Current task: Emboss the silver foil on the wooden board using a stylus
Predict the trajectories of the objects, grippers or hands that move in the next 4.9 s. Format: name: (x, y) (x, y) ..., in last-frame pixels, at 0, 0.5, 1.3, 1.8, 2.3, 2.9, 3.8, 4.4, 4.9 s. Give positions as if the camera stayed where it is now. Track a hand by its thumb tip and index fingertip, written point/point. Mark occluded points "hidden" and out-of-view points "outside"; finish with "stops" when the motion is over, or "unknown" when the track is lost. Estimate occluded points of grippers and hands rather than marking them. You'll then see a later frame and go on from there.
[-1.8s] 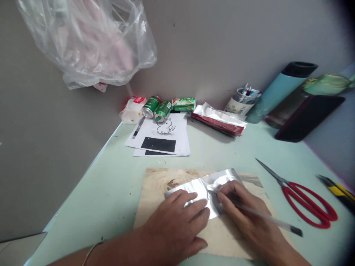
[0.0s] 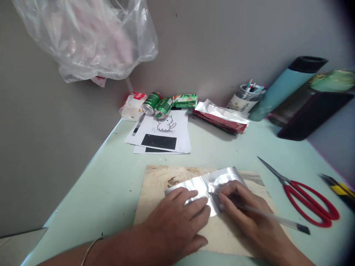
silver foil sheet: (204, 191) (204, 192) (204, 191) (204, 191) (204, 191) (205, 192) (206, 195) (198, 195) (198, 193)
clear stylus pen with black cap: (259, 212) (258, 210) (257, 208) (257, 210) (258, 213) (270, 202) (273, 215) (326, 198) (296, 206)
left hand: (208, 238)/(211, 210) (209, 238)/(211, 211) (209, 238)/(210, 211) (208, 238)/(210, 211) (208, 237)/(210, 210) (207, 239)/(210, 213) (205, 230)/(205, 213) (226, 238)/(229, 202) (234, 228)/(232, 203)
right hand: (221, 193)/(223, 203) (220, 193)/(222, 202) (221, 192)/(224, 202) (221, 191)/(224, 201) (221, 193)/(226, 205) (232, 189)/(237, 203) (247, 199)/(245, 180) (275, 188)/(266, 190) (251, 186)/(245, 193)

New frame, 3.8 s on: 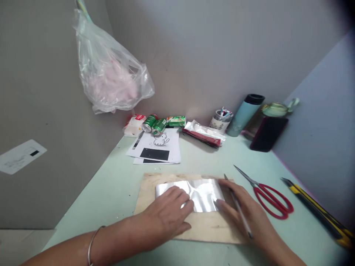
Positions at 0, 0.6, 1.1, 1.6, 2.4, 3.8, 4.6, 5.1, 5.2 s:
clear stylus pen with black cap: (238, 206) (266, 189) (249, 196) (249, 199) (248, 200) (249, 198) (249, 192) (249, 193) (242, 190)
left hand: (190, 223)/(190, 209) (208, 231)/(210, 201) (211, 220)/(212, 202) (211, 217)/(211, 203) (211, 223)/(210, 206) (204, 206)/(210, 200) (204, 207)/(211, 201) (198, 204)/(209, 200) (200, 207)/(209, 200)
right hand: (221, 196)/(220, 182) (237, 185)/(234, 188) (223, 186)/(220, 191) (220, 186)/(219, 192) (218, 186)/(218, 193) (220, 189)/(224, 198) (223, 184)/(228, 194) (228, 176)/(224, 174) (222, 180)/(221, 175)

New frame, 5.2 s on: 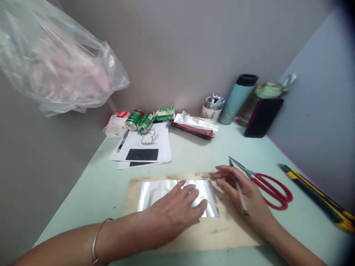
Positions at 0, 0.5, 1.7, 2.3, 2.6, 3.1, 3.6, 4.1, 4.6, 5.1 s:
clear stylus pen with black cap: (239, 187) (224, 187) (227, 193) (228, 196) (252, 189) (245, 202) (241, 206) stops
left hand: (194, 212)/(204, 201) (194, 226)/(201, 213) outside/(207, 222) (202, 232)/(202, 212) (202, 225)/(202, 211) (200, 225)/(202, 214) (202, 218)/(202, 212) (201, 216)/(202, 211) (202, 214)/(203, 212) (200, 210)/(204, 211)
right hand: (216, 178)/(215, 171) (211, 187)/(207, 176) (212, 190)/(208, 180) (212, 190)/(207, 181) (243, 174)/(217, 177) (212, 189)/(212, 197) (208, 192)/(209, 198) (207, 192)/(203, 194) (207, 191)/(209, 201) (208, 190)/(205, 194)

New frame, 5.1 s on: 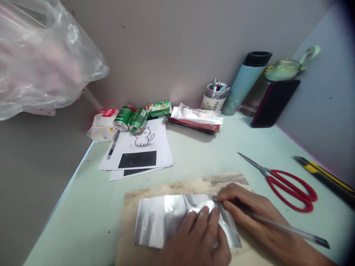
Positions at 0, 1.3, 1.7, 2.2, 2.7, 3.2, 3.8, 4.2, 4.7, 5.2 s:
clear stylus pen with black cap: (270, 222) (273, 229) (277, 231) (271, 221) (275, 227) (283, 198) (295, 202) (258, 227) (252, 222) (255, 228)
left hand: (216, 230)/(220, 229) (215, 231)/(219, 230) (215, 232)/(219, 231) (216, 231)/(218, 231) (215, 233)/(218, 229) (216, 236)/(217, 229) (218, 249)/(217, 229) (219, 248)/(219, 230) (215, 245)/(218, 229) (212, 244)/(217, 228)
right hand: (223, 200)/(218, 206) (224, 200)/(223, 209) (227, 200)/(227, 212) (224, 199)/(220, 205) (226, 198)/(226, 210) (239, 184)/(239, 189) (243, 187)/(241, 190) (210, 205)/(212, 215) (208, 206)/(210, 214) (207, 206)/(213, 217)

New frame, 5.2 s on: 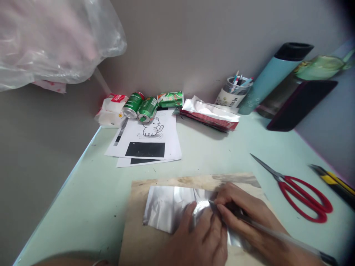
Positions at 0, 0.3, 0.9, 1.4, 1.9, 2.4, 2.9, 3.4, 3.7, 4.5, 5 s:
clear stylus pen with black cap: (270, 232) (269, 226) (271, 230) (269, 223) (268, 228) (270, 224) (271, 229) (270, 222) (269, 228) (268, 226) (272, 222)
right hand: (218, 204)/(222, 215) (218, 203)/(220, 212) (217, 202)/(221, 214) (217, 200)/(219, 209) (217, 203)/(218, 212) (218, 200)/(222, 211) (217, 201)/(220, 211) (218, 199)/(220, 209) (217, 201)/(219, 209) (216, 200)/(218, 208) (219, 199)/(223, 210)

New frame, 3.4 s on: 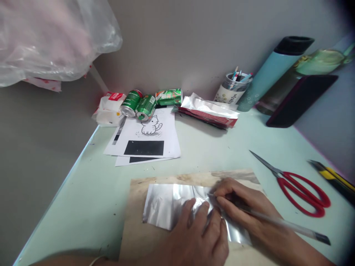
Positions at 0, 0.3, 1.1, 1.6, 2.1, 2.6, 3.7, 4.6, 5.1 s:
clear stylus pen with black cap: (268, 218) (268, 224) (267, 222) (271, 218) (271, 226) (269, 218) (268, 222) (269, 220) (275, 226)
right hand: (217, 196)/(219, 205) (216, 198)/(218, 206) (216, 197)/(217, 204) (219, 196)/(222, 207) (217, 197)/(222, 207) (218, 195)/(219, 203) (217, 196)/(218, 203) (218, 195)/(220, 203) (220, 197)/(230, 210)

